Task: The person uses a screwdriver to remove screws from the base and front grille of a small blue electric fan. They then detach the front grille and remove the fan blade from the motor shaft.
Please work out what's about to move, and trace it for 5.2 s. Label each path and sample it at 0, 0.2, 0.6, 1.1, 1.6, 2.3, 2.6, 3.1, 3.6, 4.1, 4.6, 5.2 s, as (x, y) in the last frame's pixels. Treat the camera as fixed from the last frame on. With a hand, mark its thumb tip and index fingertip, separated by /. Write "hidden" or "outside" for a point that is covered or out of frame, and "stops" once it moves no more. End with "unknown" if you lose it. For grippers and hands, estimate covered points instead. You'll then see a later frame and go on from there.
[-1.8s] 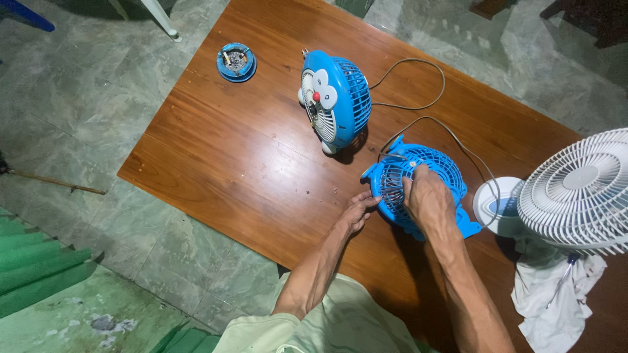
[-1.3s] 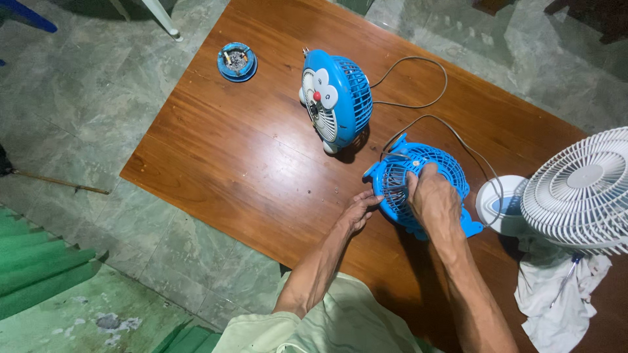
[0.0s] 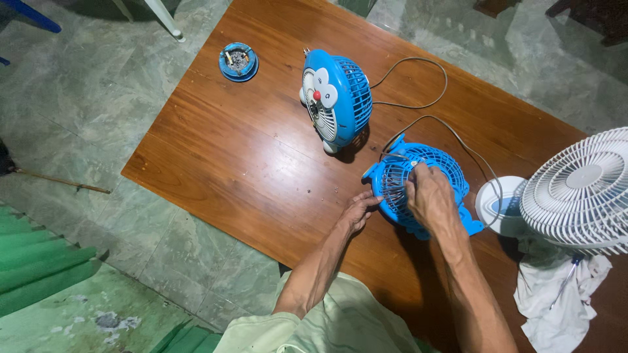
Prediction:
right hand: (406, 181)/(416, 175) (408, 176)/(426, 176) (404, 179)/(419, 174) (407, 177)/(425, 179) (407, 176)/(425, 177) (407, 183)/(412, 173) (413, 173)/(421, 166) (410, 178)/(422, 166) (412, 176)/(423, 164) (412, 179)/(420, 168) (409, 177)/(425, 173) (413, 185)/(414, 176)

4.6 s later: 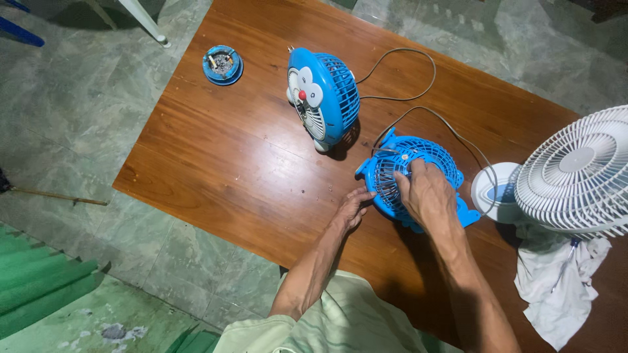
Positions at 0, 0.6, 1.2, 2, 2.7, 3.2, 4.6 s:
purple-handled screwdriver: (401, 178) (401, 178) (401, 176) (400, 177) (401, 178) (400, 182) (417, 181)
right hand: (399, 175)/(414, 170) (403, 182)/(404, 173) (398, 177)/(401, 165) (400, 180)/(403, 174) (402, 181)/(405, 172) (398, 186)/(397, 176) (412, 180)/(420, 170)

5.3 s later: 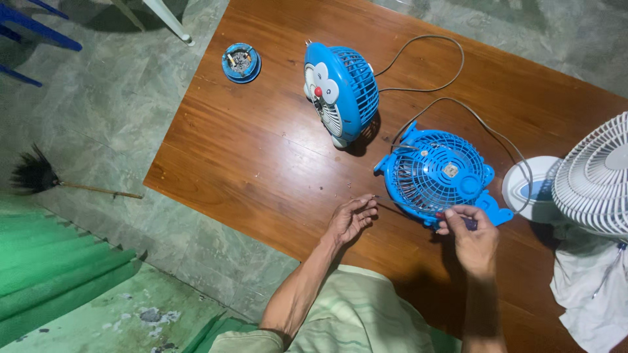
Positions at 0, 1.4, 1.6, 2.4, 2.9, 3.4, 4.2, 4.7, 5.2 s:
small blue fan with blue base: (437, 176) (437, 176) (437, 176) (437, 176) (435, 176) (428, 176) (421, 177) (425, 178) (429, 177)
purple-handled screwdriver: (444, 217) (506, 240) (529, 242) (540, 257) (536, 256) (532, 262) (591, 291) stops
left hand: (361, 201)/(368, 196) (343, 191)/(343, 192) (347, 188)/(344, 192) (386, 188)/(378, 189) (398, 199)/(387, 193) (385, 189)/(377, 181) (387, 215)/(389, 215) (391, 216)/(397, 226) (398, 211)/(432, 223)
right hand: (450, 211)/(452, 208) (458, 250)/(448, 253) (464, 252)/(453, 254) (472, 250)/(464, 257) (466, 246)/(461, 256) (463, 246)/(466, 255) (431, 238)/(467, 228) (406, 237)/(452, 230) (396, 233)/(437, 232)

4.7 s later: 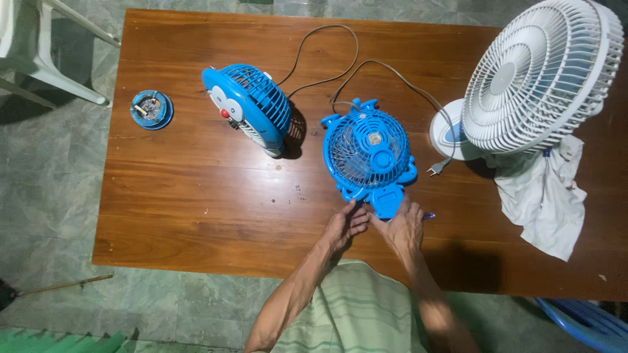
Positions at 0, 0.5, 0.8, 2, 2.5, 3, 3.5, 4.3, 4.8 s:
small blue fan with blue base: (369, 155) (367, 153) (366, 153) (363, 145) (365, 144) (369, 150) (370, 148) (378, 147) (384, 151)
left hand: (352, 201)/(363, 207) (350, 195)/(386, 194) (349, 193)/(383, 192) (341, 189)/(374, 188) (343, 194)/(371, 198) (323, 190)/(328, 189) (329, 163)/(331, 164) (335, 159)/(337, 160) (343, 151)/(342, 154)
right hand: (370, 216)/(408, 193) (356, 215)/(394, 201) (355, 215)/(393, 198) (371, 215)/(383, 204) (378, 211)/(388, 199) (385, 217)/(389, 210) (396, 202)/(391, 204) (403, 202)/(399, 190) (414, 205)/(411, 195)

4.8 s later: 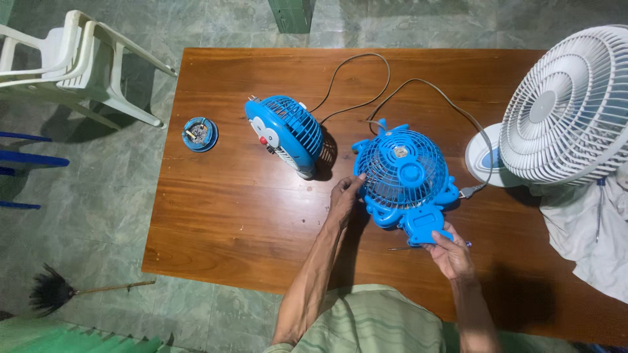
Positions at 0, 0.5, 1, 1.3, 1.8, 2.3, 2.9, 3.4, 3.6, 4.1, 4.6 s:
small blue fan with blue base: (403, 177) (398, 186) (395, 190) (396, 190) (399, 193) (402, 203) (410, 211) (410, 214) (411, 213) (411, 212) (415, 215)
left hand: (361, 177)/(362, 179) (345, 159)/(350, 162) (348, 155)/(345, 162) (353, 161)/(350, 160) (351, 166)/(346, 169) (352, 180)/(348, 183) (353, 216)/(364, 200) (354, 215)/(357, 198) (355, 214)/(357, 197) (362, 224)/(359, 203) (361, 242)/(362, 216)
right hand: (436, 233)/(433, 223) (438, 237)/(432, 225) (436, 237)/(431, 226) (443, 235)/(436, 227) (456, 228)/(447, 221) (465, 228)/(453, 229) (476, 234)/(464, 225) (473, 227)/(454, 222) (476, 230)/(462, 223) (480, 222)/(462, 217) (486, 221)/(472, 214)

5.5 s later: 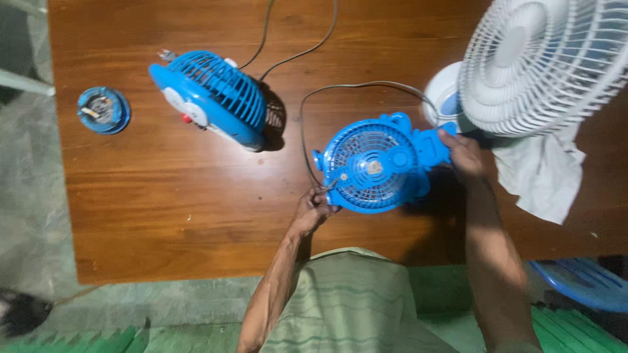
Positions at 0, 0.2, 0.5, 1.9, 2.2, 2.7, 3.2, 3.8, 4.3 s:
small blue fan with blue base: (376, 165) (379, 163) (379, 156) (377, 143) (384, 145) stops
purple-handled screwdriver: hidden hidden (417, 202) (448, 231) (400, 233) (389, 228) (386, 224) (388, 215) (391, 207)
left hand: (334, 208)/(328, 192) (336, 205)/(330, 189) (341, 198)/(334, 182) (365, 207)/(352, 188) (369, 207)/(355, 189) (368, 207)/(356, 190) (368, 207)/(358, 190) stops
right hand: (442, 133)/(436, 141) (460, 138)/(459, 140) (447, 180)/(449, 194) (464, 231)/(483, 223) (414, 234)/(429, 224) (395, 230)/(408, 219) (391, 230)/(402, 219) (395, 222)/(406, 210) (396, 216)/(408, 204)

